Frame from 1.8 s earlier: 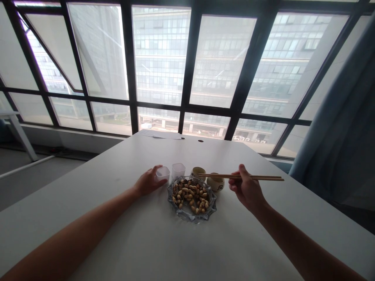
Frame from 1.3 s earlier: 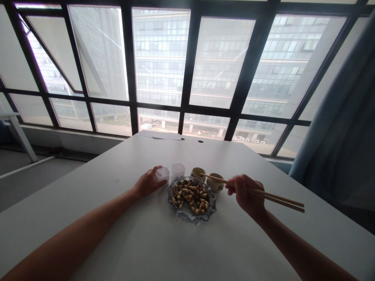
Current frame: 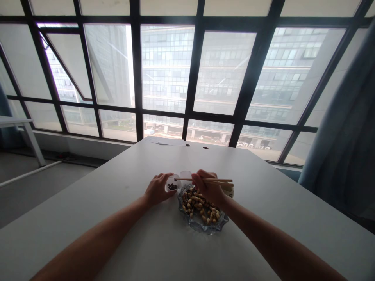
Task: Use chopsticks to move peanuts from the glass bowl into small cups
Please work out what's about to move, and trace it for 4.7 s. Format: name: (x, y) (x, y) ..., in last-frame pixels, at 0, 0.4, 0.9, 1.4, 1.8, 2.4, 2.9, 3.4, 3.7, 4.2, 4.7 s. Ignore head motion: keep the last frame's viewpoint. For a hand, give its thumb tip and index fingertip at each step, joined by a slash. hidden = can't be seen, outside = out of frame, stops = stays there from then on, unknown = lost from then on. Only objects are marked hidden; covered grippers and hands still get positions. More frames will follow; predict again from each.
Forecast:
pair of wooden chopsticks: (203, 181) (220, 175) (239, 186) (243, 188) (242, 187) (243, 183) (243, 180) (248, 196) (239, 209) (248, 184) (248, 185)
right hand: (192, 174)/(195, 185) (212, 164)/(212, 180) (229, 176)/(229, 190) (230, 177)/(232, 194) (231, 176)/(232, 191) unknown

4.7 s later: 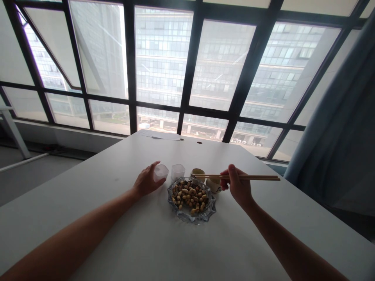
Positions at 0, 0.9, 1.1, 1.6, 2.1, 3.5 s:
pair of wooden chopsticks: (236, 177) (242, 178) (229, 192) (223, 179) (223, 183) (234, 175)
small translucent plastic cup: (178, 171) (183, 164) (183, 167) (181, 169) stops
left hand: (164, 178)/(160, 162) (182, 172)/(188, 157) (182, 175)/(188, 159) (184, 174)/(183, 159) (178, 169)/(173, 160) (166, 177)/(162, 166)
right hand: (230, 164)/(222, 175) (234, 166)/(225, 176) (215, 180)/(211, 186) (215, 171)/(211, 182) (214, 174)/(213, 187) (232, 161)/(225, 175)

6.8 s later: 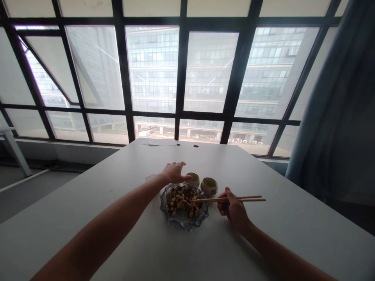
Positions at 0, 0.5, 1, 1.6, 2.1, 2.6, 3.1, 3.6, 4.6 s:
pair of wooden chopsticks: (229, 200) (232, 200) (232, 201) (249, 187) (251, 186) (249, 189) (214, 185) stops
left hand: (191, 178)/(186, 165) (200, 187)/(196, 177) (200, 186)/(195, 174) (209, 195)/(214, 181) (212, 197)/(215, 180) (208, 187)/(206, 171) (164, 171)/(161, 169) (164, 185)/(160, 173) (164, 186)/(160, 173)
right hand: (226, 186)/(220, 199) (227, 187)/(220, 200) (227, 187)/(220, 200) (247, 173)/(242, 186) (244, 176)/(238, 185) (242, 175)/(235, 190) (206, 175)/(204, 188) (207, 174)/(205, 185) (211, 171)/(207, 183)

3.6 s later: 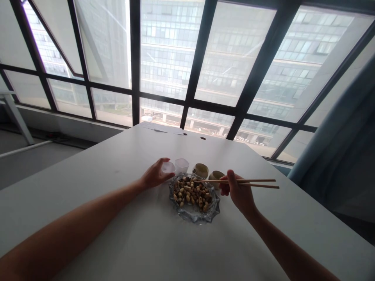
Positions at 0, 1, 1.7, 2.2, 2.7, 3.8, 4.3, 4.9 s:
pair of wooden chopsticks: (234, 182) (232, 182) (243, 198) (250, 189) (261, 180) (271, 178) (267, 180) (245, 187)
small olive ceramic cup: (200, 170) (200, 170) (200, 170) (200, 170) (200, 170) (204, 170) (209, 164) (204, 168)
left hand: (173, 173)/(170, 161) (173, 175)/(169, 160) (168, 172)/(170, 159) (170, 169)/(164, 154) (187, 168)/(184, 153) (210, 177)/(202, 166) (208, 173)/(209, 157) (210, 177)/(203, 165)
right hand: (230, 169)/(222, 181) (234, 167)/(225, 179) (230, 183)/(221, 192) (240, 174)/(228, 182) (253, 164)/(239, 174) (266, 161)/(249, 172) (263, 165)/(247, 172) (235, 175)/(234, 194)

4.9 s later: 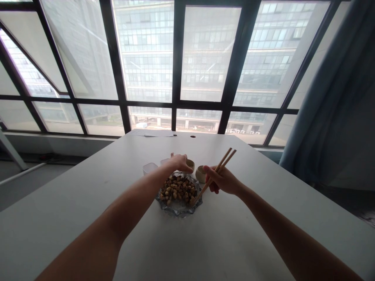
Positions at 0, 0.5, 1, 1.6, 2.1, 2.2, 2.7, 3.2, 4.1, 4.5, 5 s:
pair of wooden chopsticks: (214, 176) (216, 171) (211, 179) (212, 171) (213, 168) (213, 168) (210, 197) (221, 172) (218, 171) (219, 169) (196, 166)
small translucent plastic cup: (150, 169) (150, 169) (150, 169) (150, 169) (150, 169) (150, 169) (147, 171) (144, 169) (139, 173) stops
left hand: (194, 172)/(188, 163) (172, 157)/(169, 155) (153, 169)/(151, 162) (155, 171)/(149, 161) (156, 174)/(148, 162) (156, 174)/(148, 162) (156, 174)/(149, 164) (152, 174)/(149, 161) (156, 173)/(151, 159) (170, 168)/(167, 155) (168, 170)/(170, 153)
right hand: (203, 166)/(208, 183) (203, 163)/(204, 175) (193, 180)/(200, 190) (199, 164)/(201, 176) (207, 156)/(206, 167) (205, 157)/(205, 169) (190, 189)/(198, 191) (206, 160)/(203, 171) (206, 160)/(204, 170) (206, 159)/(204, 170) (182, 160)/(185, 169)

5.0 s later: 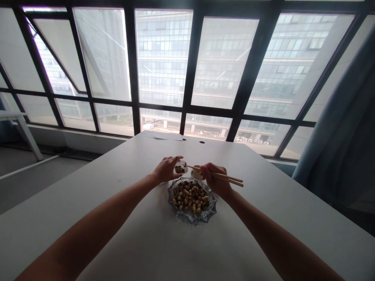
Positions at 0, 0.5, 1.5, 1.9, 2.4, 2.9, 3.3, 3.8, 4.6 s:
pair of wooden chopsticks: (214, 175) (222, 181) (229, 180) (222, 185) (214, 191) (216, 188) (211, 191) (212, 194) (228, 176)
left hand: (181, 175)/(184, 159) (184, 173)/(181, 161) (167, 178)/(161, 166) stops
right hand: (201, 167)/(202, 176) (208, 172)/(213, 190) (216, 172)/(219, 184) (208, 178)/(211, 190) (202, 184)/(206, 196) (205, 178)/(207, 192) (200, 181)/(202, 193) (198, 184)/(200, 197) (226, 163)/(222, 175)

